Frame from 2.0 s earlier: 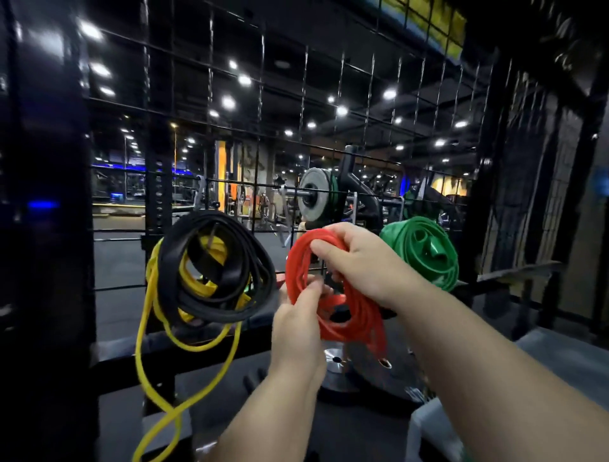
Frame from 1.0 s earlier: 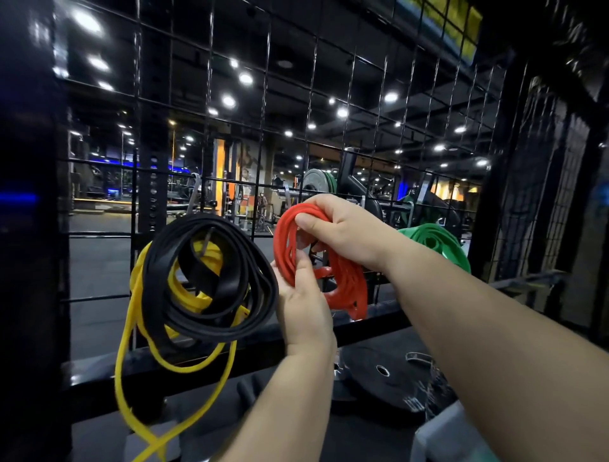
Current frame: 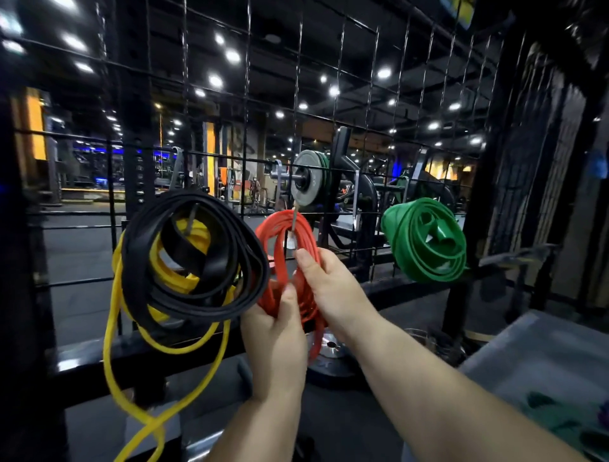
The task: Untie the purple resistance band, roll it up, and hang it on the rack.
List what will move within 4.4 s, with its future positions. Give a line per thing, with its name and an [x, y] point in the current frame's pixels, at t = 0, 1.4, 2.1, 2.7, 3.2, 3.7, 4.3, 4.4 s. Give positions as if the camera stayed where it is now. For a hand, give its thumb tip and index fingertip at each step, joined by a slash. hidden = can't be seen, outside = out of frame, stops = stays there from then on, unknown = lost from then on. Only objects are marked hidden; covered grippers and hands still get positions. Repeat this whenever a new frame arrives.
dark green resistance band: [563, 424] outside outside outside outside outside outside outside
left hand: [290, 279]/[288, 261] outside/[604, 422] [597, 436]/[590, 415] [580, 387]/[596, 385] [535, 370]/[552, 366] outside outside outside
right hand: [293, 248]/[289, 260] outside outside outside outside outside outside outside

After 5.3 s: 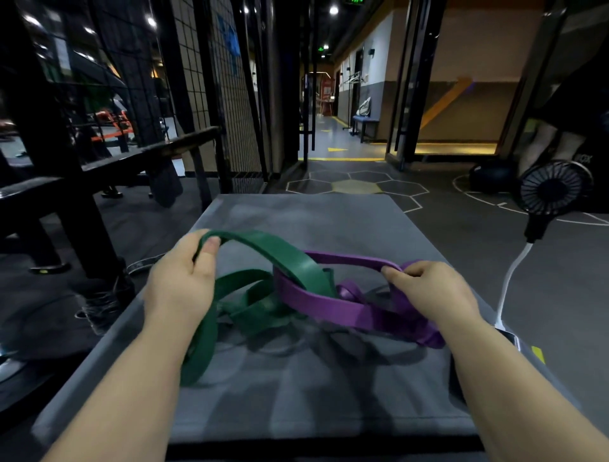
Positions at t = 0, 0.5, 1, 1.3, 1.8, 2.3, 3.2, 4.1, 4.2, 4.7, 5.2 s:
purple resistance band: [362, 305] [379, 242] [379, 266] [385, 291] [368, 292] [367, 293] [364, 289] [360, 311] [361, 313] [355, 284] [369, 300]
dark green resistance band: [247, 291] [296, 177] [284, 251] [260, 287] [281, 307] [287, 305] [259, 276] [241, 288] [243, 289] [259, 296] [253, 278]
left hand: [210, 235]/[214, 230] outside [277, 111]/[289, 104] [241, 208]/[247, 200] [311, 279]/[304, 256] [313, 273]/[296, 254] [285, 194]/[289, 189] [330, 322]/[324, 310] [332, 328]/[327, 312] [296, 230]/[286, 238] [248, 225]/[242, 230]
right hand: [383, 265]/[400, 292] [359, 172]/[384, 196] [367, 206]/[389, 212] [359, 241]/[380, 253] [338, 251]/[359, 265] [338, 242]/[354, 258] [355, 243]/[373, 249] [350, 290]/[365, 297] [354, 291]/[367, 297] [362, 280]/[368, 285] [364, 286]/[384, 289]

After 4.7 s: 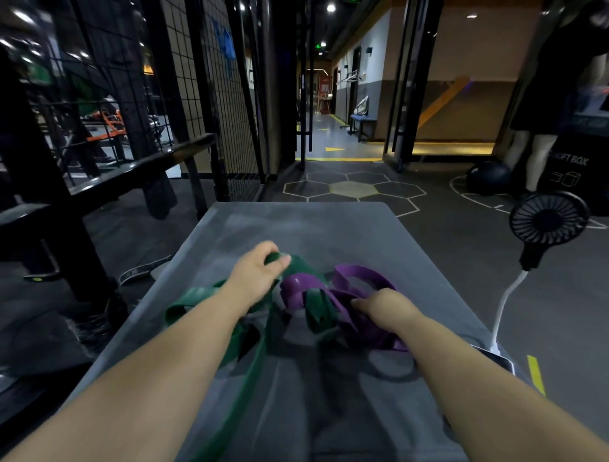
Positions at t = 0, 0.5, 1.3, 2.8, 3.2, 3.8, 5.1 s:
purple resistance band: [350, 305] [363, 323] [361, 345] [361, 411] [387, 416] [424, 412] [373, 418]
dark green resistance band: [252, 319] [246, 299] [201, 371] stops
left hand: [289, 254]/[280, 263] [241, 248]/[234, 254] [351, 256]/[368, 286] [368, 413]/[343, 353] [335, 404]/[347, 396] outside/[349, 431] [357, 432]/[329, 374]
right hand: [357, 302]/[363, 306] [358, 309]/[379, 311] [372, 282]/[392, 316] [357, 343]/[346, 340] [446, 344]/[400, 307] [497, 306]/[480, 253] [380, 330]/[350, 367]

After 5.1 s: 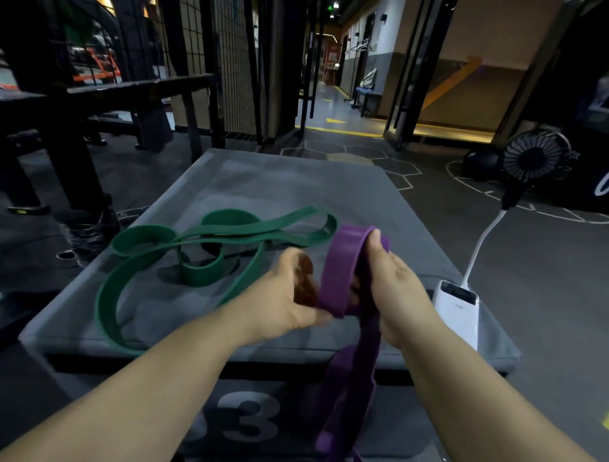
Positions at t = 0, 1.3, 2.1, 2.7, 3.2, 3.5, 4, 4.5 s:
purple resistance band: [352, 305] [343, 308] [345, 352] [383, 303] [388, 295] [378, 305] [342, 311] [340, 313]
left hand: [337, 317]/[317, 270] [301, 243]/[297, 257] [340, 258]/[349, 288] [348, 375]/[344, 328] [345, 319]/[344, 329] [343, 348]/[356, 326] [341, 281]/[332, 300] [337, 287]/[321, 277]
right hand: [367, 228]/[336, 265] [350, 317]/[331, 321] [364, 254]/[344, 286] [397, 228]/[386, 213] [435, 206]/[428, 210] [413, 218]/[401, 224] [341, 265]/[335, 257] [350, 253]/[333, 271]

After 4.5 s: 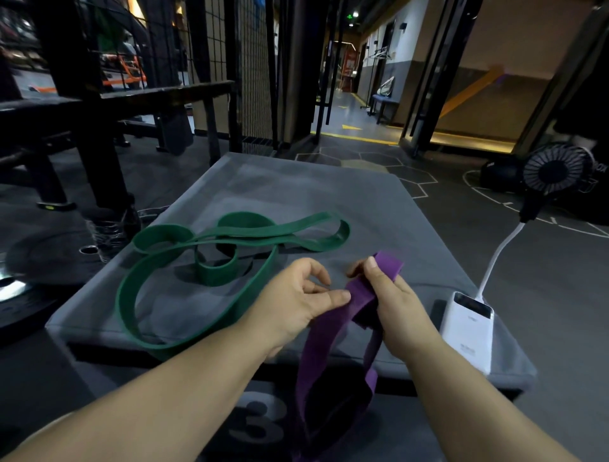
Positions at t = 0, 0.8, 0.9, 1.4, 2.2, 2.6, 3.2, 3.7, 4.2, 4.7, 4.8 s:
purple resistance band: [350, 319] [387, 310] [388, 304] [354, 325] [349, 346] [345, 348] [360, 330] [402, 296] [407, 291] [382, 304] [375, 304]
left hand: [348, 293]/[332, 283] [345, 312]/[331, 283] [337, 274]/[321, 244] [320, 256]/[313, 275] [358, 293]/[361, 292] [358, 292]/[352, 282] [353, 261]/[371, 279] [355, 343]/[347, 316] [360, 318]/[359, 313] [356, 302]/[365, 307] [360, 300]/[363, 303]
right hand: [362, 260]/[345, 277] [413, 236]/[388, 275] [386, 261]/[381, 288] [338, 323]/[340, 354] [374, 294]/[353, 305] [362, 286]/[345, 307] [376, 282]/[338, 275] [419, 254]/[401, 186] [426, 231]/[415, 204] [387, 243]/[388, 213] [372, 257]/[373, 221]

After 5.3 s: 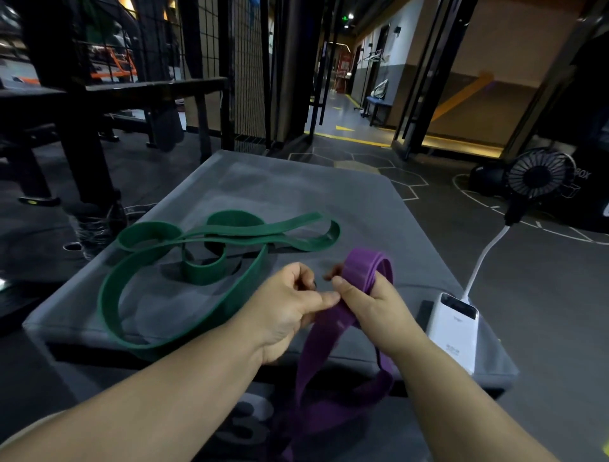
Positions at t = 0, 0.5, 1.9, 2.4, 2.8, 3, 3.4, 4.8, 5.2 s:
purple resistance band: [347, 314] [376, 304] [348, 338] [358, 337] [343, 314] [346, 308] [349, 297] [368, 288] [407, 266]
left hand: [336, 294]/[311, 283] [341, 321]/[346, 313] [341, 282]/[344, 292] [359, 292]/[360, 288] [325, 238]/[326, 266] [324, 253]/[345, 276] [326, 247]/[338, 280] [354, 343]/[357, 311] [315, 273]/[320, 275]
right hand: [330, 276]/[327, 287] [383, 235]/[380, 256] [377, 293]/[353, 321] [375, 259]/[340, 298] [369, 292]/[330, 287] [372, 257]/[340, 268] [372, 259]/[330, 239] [402, 213]/[387, 226] [478, 204]/[459, 214]

